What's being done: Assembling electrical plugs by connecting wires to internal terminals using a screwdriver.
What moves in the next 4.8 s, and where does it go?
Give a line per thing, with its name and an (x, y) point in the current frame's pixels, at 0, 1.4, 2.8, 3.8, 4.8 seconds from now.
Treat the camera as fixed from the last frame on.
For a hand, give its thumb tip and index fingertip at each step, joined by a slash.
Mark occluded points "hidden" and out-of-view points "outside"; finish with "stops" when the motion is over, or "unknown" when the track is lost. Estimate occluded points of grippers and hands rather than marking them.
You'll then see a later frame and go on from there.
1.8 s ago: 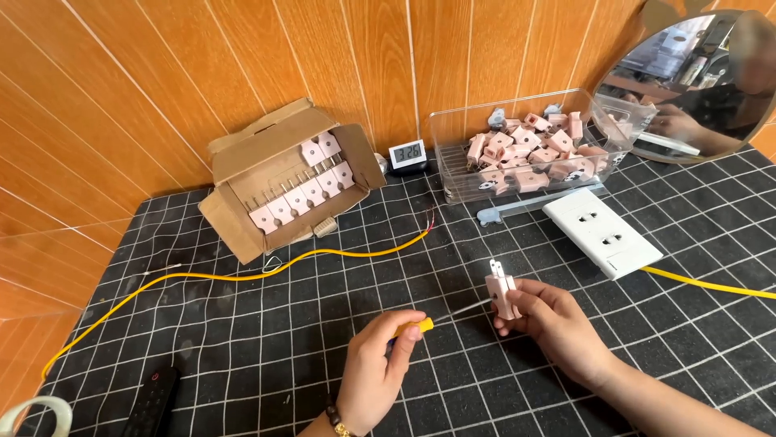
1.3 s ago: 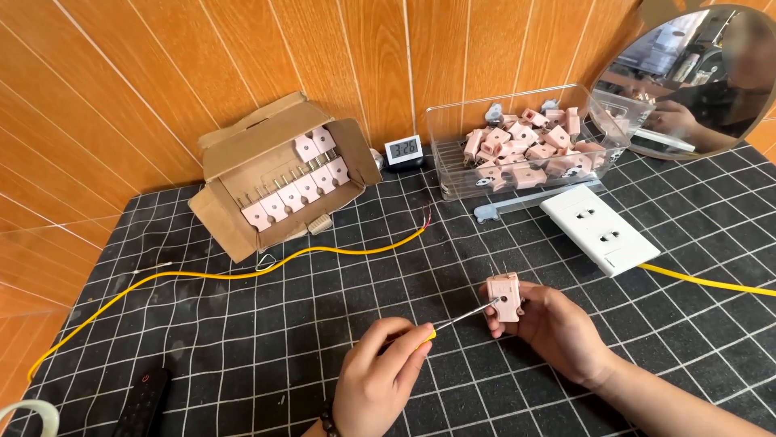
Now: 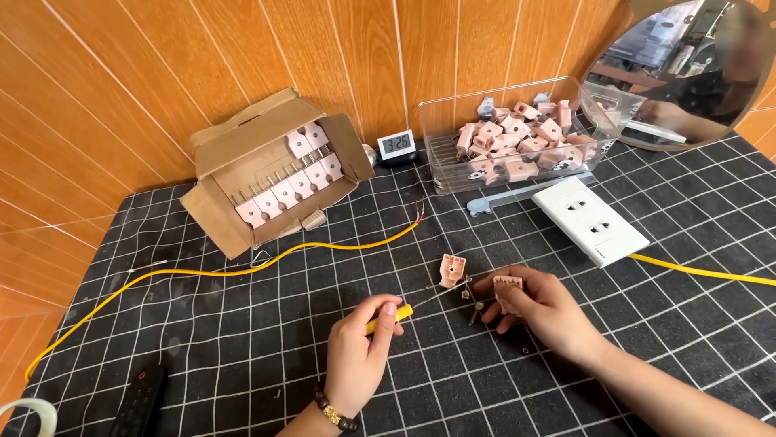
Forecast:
yellow-handled screwdriver: (403, 313) (405, 317) (420, 327) (415, 331) (403, 320)
pink plug shell half: (508, 291) (514, 263) stops
metal plug prong: (474, 314) hidden (496, 297) (494, 297) (487, 286)
left hand: (391, 308)/(400, 304) (411, 322)/(409, 309) (417, 335)/(423, 328) (401, 321)/(417, 326) (383, 306)/(406, 312)
right hand: (495, 283)/(477, 292) (502, 321)/(493, 313) (501, 302)/(494, 297) (498, 298)/(493, 296) (498, 295)/(492, 285)

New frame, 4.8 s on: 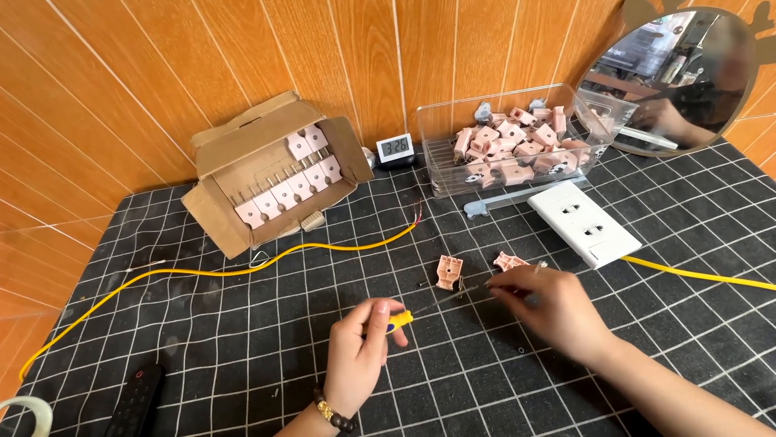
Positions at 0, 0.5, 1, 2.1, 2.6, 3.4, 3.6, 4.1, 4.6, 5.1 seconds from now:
yellow-handled screwdriver: (403, 319) (407, 323) (409, 325) (406, 317) (414, 321) (416, 319) (417, 320) (416, 318) (413, 324) (431, 348)
metal plug prong: (460, 289) (458, 290) (441, 329) hidden (493, 287) (494, 287) (497, 286) (493, 290) (492, 294) (482, 311)
left hand: (383, 305)/(405, 312) (389, 310)/(410, 317) (390, 311)/(411, 317) (398, 324)/(405, 311) (413, 327)/(419, 315) (405, 332)/(427, 327) (406, 332)/(427, 330) (407, 331)/(425, 328) (398, 319)/(415, 314) (418, 335)/(430, 332)
right hand: (496, 295)/(490, 285) (469, 336)/(459, 290) (464, 348)/(447, 322) (464, 350)/(458, 349) (501, 289)/(485, 274) (500, 292)/(494, 287) (501, 289)/(496, 286) (499, 295)/(495, 291) (495, 299)/(491, 293) (485, 317)/(481, 313)

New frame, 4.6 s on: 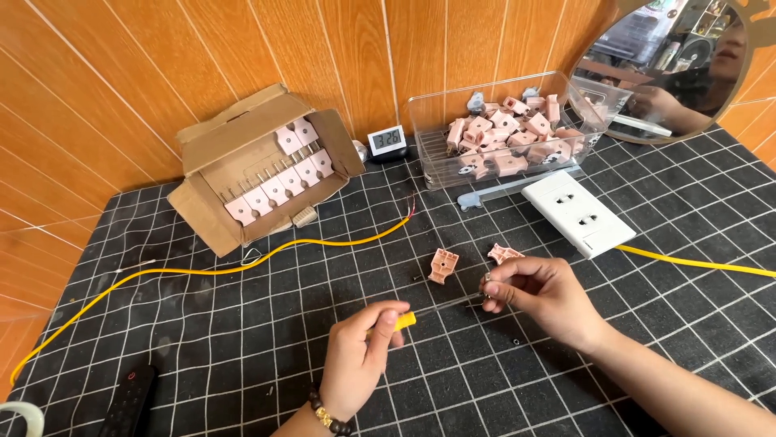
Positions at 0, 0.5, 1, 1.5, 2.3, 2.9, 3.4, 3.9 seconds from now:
yellow-handled screwdriver: (406, 319) (425, 343) (405, 317) (412, 314) (370, 286) (379, 296) stops
metal plug prong: (485, 288) (475, 305) (485, 285) (486, 288) (482, 285) (482, 285) (481, 286) (485, 281)
yellow electrical cable: (213, 273) (213, 273) (213, 273) (213, 273) (213, 273) (213, 273) (216, 286) (247, 328)
left hand: (391, 315)/(408, 309) (412, 331)/(424, 327) (408, 324)/(411, 304) (401, 325)/(420, 311) (374, 292)/(371, 275) (389, 263)/(381, 254) (366, 264)/(378, 250) (420, 328)/(429, 308)
right hand: (489, 292)/(485, 286) (479, 311)/(474, 307) (491, 282)/(484, 280) (492, 287)/(486, 279) (486, 290)/(482, 284) (481, 291)/(479, 285) (482, 292)/(480, 285) (488, 278)/(478, 279)

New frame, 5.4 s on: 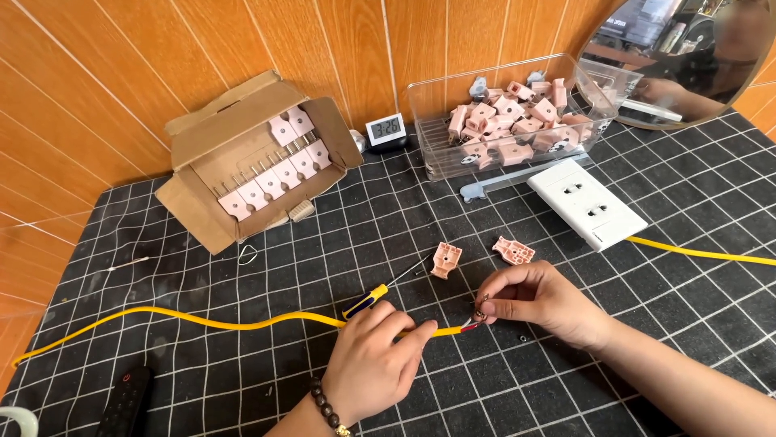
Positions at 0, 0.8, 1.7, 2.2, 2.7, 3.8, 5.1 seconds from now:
yellow-handled screwdriver: (377, 293) (377, 293) (401, 315) (401, 320) (405, 320) (413, 319) (421, 356)
metal plug prong: (480, 308) (483, 306) (483, 294) (482, 296) (482, 296) (483, 299) (468, 279)
yellow electrical cable: (242, 327) (250, 345) (252, 339) (253, 340) (253, 338) stops
left hand: (419, 340)/(435, 328) (438, 360)/(449, 349) (397, 322)/(404, 305) (396, 319)/(403, 316) (401, 325)/(410, 312) (414, 329)/(416, 313) (425, 340)/(422, 338)
right hand: (484, 312)/(481, 308) (485, 304)/(473, 307) (486, 290)/(479, 291) (485, 290)/(477, 292) (486, 291)/(478, 287) (485, 295)/(479, 293) (488, 289)/(486, 298)

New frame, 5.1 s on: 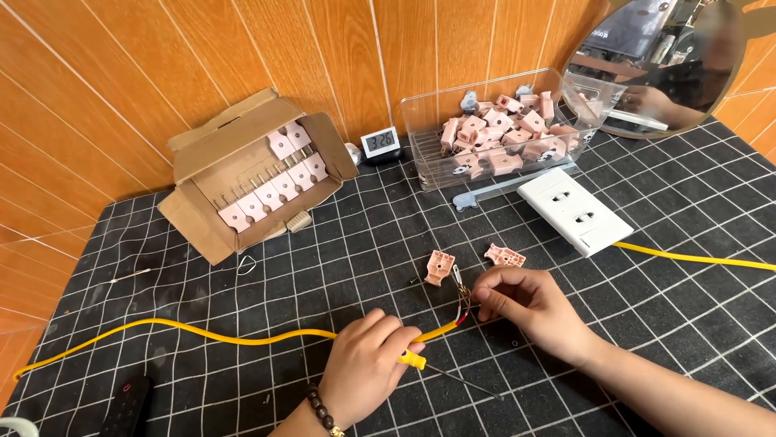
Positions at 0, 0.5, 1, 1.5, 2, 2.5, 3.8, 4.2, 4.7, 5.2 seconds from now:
yellow-handled screwdriver: (415, 361) (415, 360) (401, 349) (408, 357) (412, 364) (414, 365) (394, 319) (393, 327) (388, 327) (397, 324)
metal plug prong: (460, 284) (461, 285) (444, 269) (452, 277) (459, 282) stops
left hand: (419, 345)/(415, 343) (419, 345)/(416, 343) (411, 333)/(406, 328) (418, 340)/(412, 337) (420, 347)/(416, 346) (419, 351)/(418, 349) (391, 329)/(396, 310) (390, 330)/(395, 318) (384, 324)/(390, 321) (392, 335)/(399, 312)

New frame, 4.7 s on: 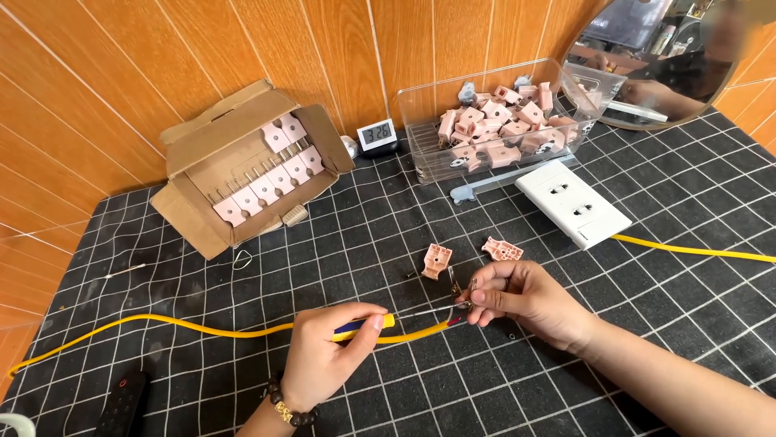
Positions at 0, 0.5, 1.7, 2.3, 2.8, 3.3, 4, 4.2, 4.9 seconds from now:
yellow-handled screwdriver: (384, 322) (393, 319) (353, 282) (355, 294) stops
pink plug shell half: (502, 250) (502, 250) (502, 250) (502, 250) (499, 253) (496, 260) (490, 273) (481, 280) (471, 297)
metal plug prong: (469, 294) (472, 291) (467, 295) (426, 261) (458, 289) (455, 286) (452, 275) (457, 273) (470, 287)
metal plug prong: (453, 283) (458, 278) (457, 284) (417, 253) (451, 286) (449, 282) (443, 270) (449, 269) (463, 287)
yellow electrical cable: (240, 334) (241, 332) (241, 333) (233, 340) (237, 344) (235, 342) (235, 345) (239, 351) (243, 360)
left hand: (380, 319)/(386, 315) (388, 330)/(395, 306) (359, 287)/(358, 270) (409, 330)/(417, 315) (421, 344)/(431, 326) stops
right hand: (476, 300)/(470, 295) (476, 294)/(471, 292) (471, 297)/(468, 295) (489, 276)/(475, 261) (496, 268)/(504, 241) (492, 285)/(470, 277) (477, 274)/(469, 287) (464, 298)/(469, 300) (462, 314)/(446, 292)

